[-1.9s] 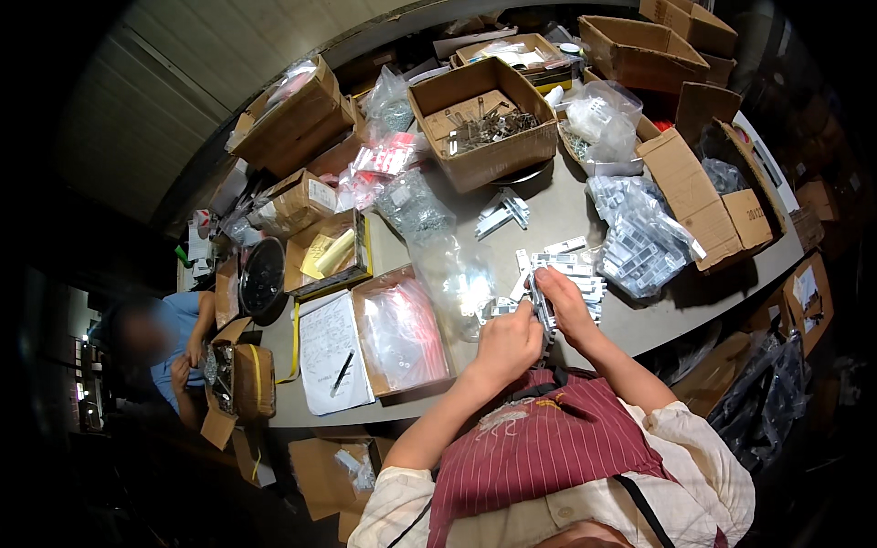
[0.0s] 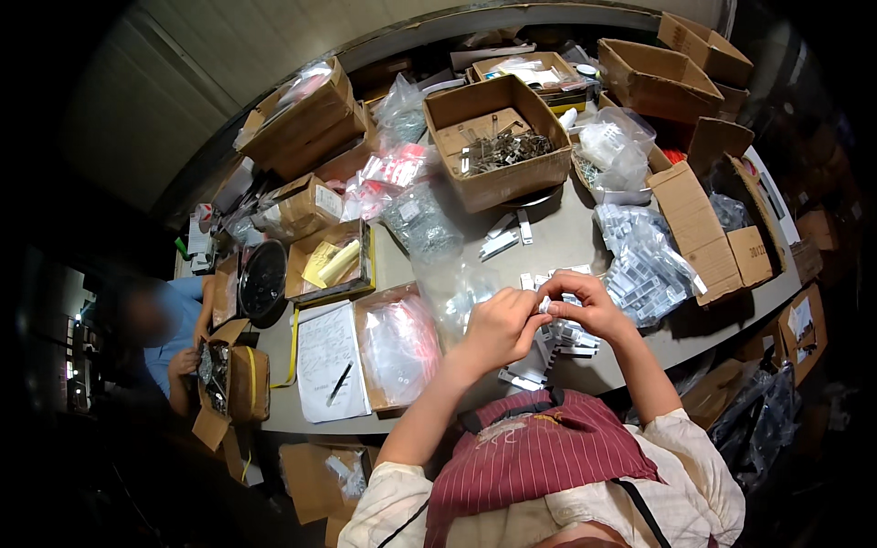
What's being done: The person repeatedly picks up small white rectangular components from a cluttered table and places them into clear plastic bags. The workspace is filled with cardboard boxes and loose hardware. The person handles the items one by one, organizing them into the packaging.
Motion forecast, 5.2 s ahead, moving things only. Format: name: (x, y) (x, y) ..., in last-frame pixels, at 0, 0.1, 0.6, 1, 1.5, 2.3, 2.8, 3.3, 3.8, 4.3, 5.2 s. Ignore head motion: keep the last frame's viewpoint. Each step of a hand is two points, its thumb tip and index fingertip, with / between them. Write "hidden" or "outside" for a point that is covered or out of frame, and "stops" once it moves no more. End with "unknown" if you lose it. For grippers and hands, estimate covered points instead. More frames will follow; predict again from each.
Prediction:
white rectangular component: (544, 307) (549, 307) (555, 303) (550, 310) (545, 265) hidden hidden hidden hidden hidden hidden
white rectangular component: (525, 226) (525, 226) (525, 226) (525, 226) (525, 226) (517, 286) (526, 311) (544, 298) (555, 249) stops
small stack of white components: (499, 245) (499, 245) (499, 245) (499, 245) (499, 245) (499, 245) (499, 245) (499, 245) (499, 245) (497, 248) (526, 309)
left hand: (544, 317)/(531, 310) (539, 320)/(525, 319) (544, 327)/(544, 337) (558, 336)/(542, 350) (452, 275)/(455, 280) (500, 277)/(503, 291) (510, 294)/(515, 308) (532, 323)/(536, 338) (448, 259)/(456, 266) (466, 298)/(469, 287) (508, 307)/(489, 304)
right hand: (548, 310)/(543, 300) (548, 298)/(544, 288) (558, 283)/(549, 281) (550, 285)/(545, 283) (540, 241)/(545, 231) (520, 303)/(527, 280) (528, 318)/(529, 295) (541, 289)/(544, 277) (553, 243)/(557, 238) (506, 254)/(498, 238) (524, 293)/(515, 309)

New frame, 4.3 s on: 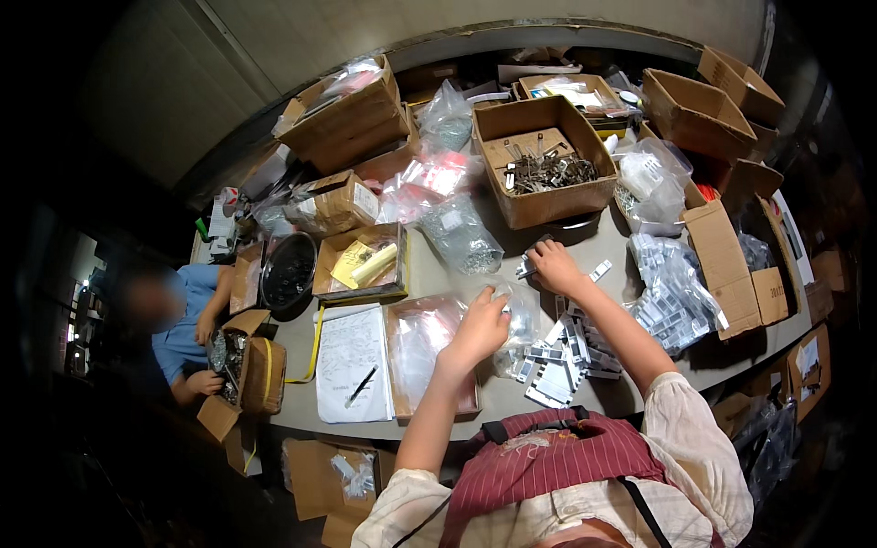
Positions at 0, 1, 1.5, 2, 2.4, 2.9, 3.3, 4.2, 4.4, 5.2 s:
small stack of white components: (530, 266) (563, 330) (565, 326) (584, 304) (566, 309) (566, 328) (561, 339) (558, 342) (572, 310) hidden
left hand: (502, 314)/(504, 302) (549, 327)/(530, 323) (550, 342)/(539, 351) (483, 307)/(475, 307) (569, 348)/(560, 336) (559, 356)/(550, 365) (564, 375)/(560, 387) (562, 360)/(557, 376) (509, 311)/(513, 323) (482, 306)/(483, 302)
right hand: (539, 272)/(533, 256) (566, 315)/(554, 329) (575, 310)/(564, 329) (596, 288)/(576, 300) (577, 299)/(558, 306) (566, 321)/(558, 322) (569, 328)/(558, 334) (565, 330)/(553, 337) (574, 307)/(568, 309) (536, 267)/(539, 259)

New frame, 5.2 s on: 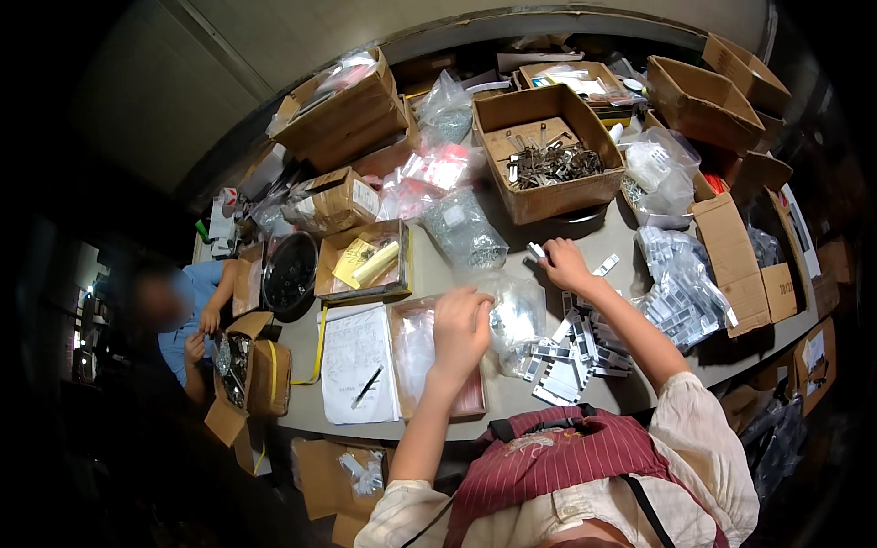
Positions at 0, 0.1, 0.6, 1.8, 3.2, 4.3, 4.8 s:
clear plastic bag with small parts: (510, 315) (510, 315) (510, 315) (510, 315) (504, 321) (473, 330) (475, 344)
pile of white rectangular components: (577, 345) (577, 345) (577, 345) (577, 345) (576, 340) (581, 326) (574, 291)
white rectangular component: (539, 253) (537, 267) (574, 343) (570, 331) hidden hidden hidden
left hand: (486, 307)/(488, 302) (490, 306)/(489, 299) (566, 348)/(550, 339) (566, 357)/(557, 362) (478, 301)/(474, 280) (435, 302)/(437, 297) (440, 317)/(440, 320)
right hand: (542, 262)/(544, 253) (539, 273)/(544, 268) (573, 333)/(570, 342) (571, 313)/(563, 317) (608, 335)/(618, 312) (575, 377)/(578, 342) (577, 325)/(574, 296)

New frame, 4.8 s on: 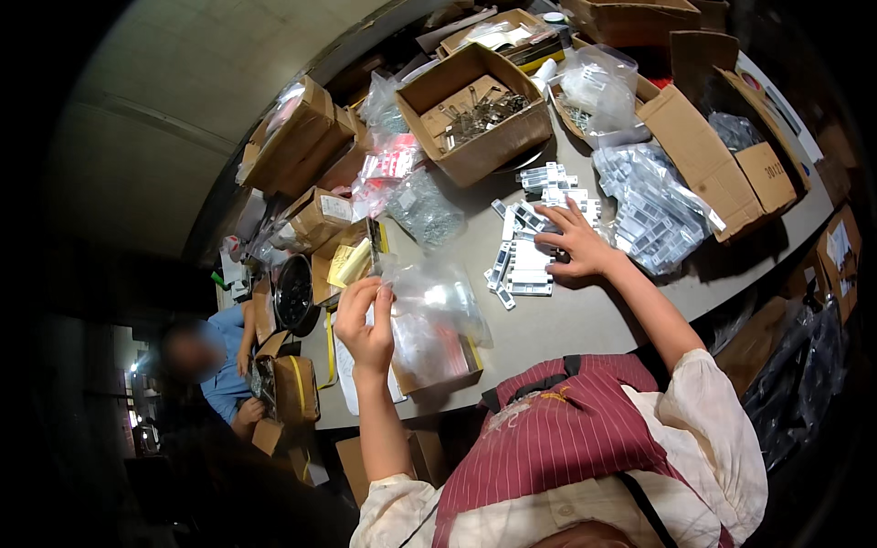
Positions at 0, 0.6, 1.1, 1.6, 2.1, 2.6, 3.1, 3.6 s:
clear plastic bag with small parts: (434, 310) (434, 334) (435, 315) (448, 323) (442, 316) stops
pile of white rectangular components: (540, 236) (550, 219) stops
plastic bag full of white components: (663, 226) (663, 226) (663, 226) (663, 226) (663, 226) (663, 226) (671, 226) (657, 248)
left hand: (383, 292)/(385, 294) (380, 349)/(384, 350) (374, 291)/(376, 288) (393, 324)/(396, 316) (521, 283)/(522, 275) (532, 241)/(529, 225) (659, 213)/(645, 202) (642, 271)/(639, 265)
right hand: (550, 269)/(540, 241) (480, 312)/(460, 283) (526, 287)/(511, 270) (705, 411)/(696, 401) unknown

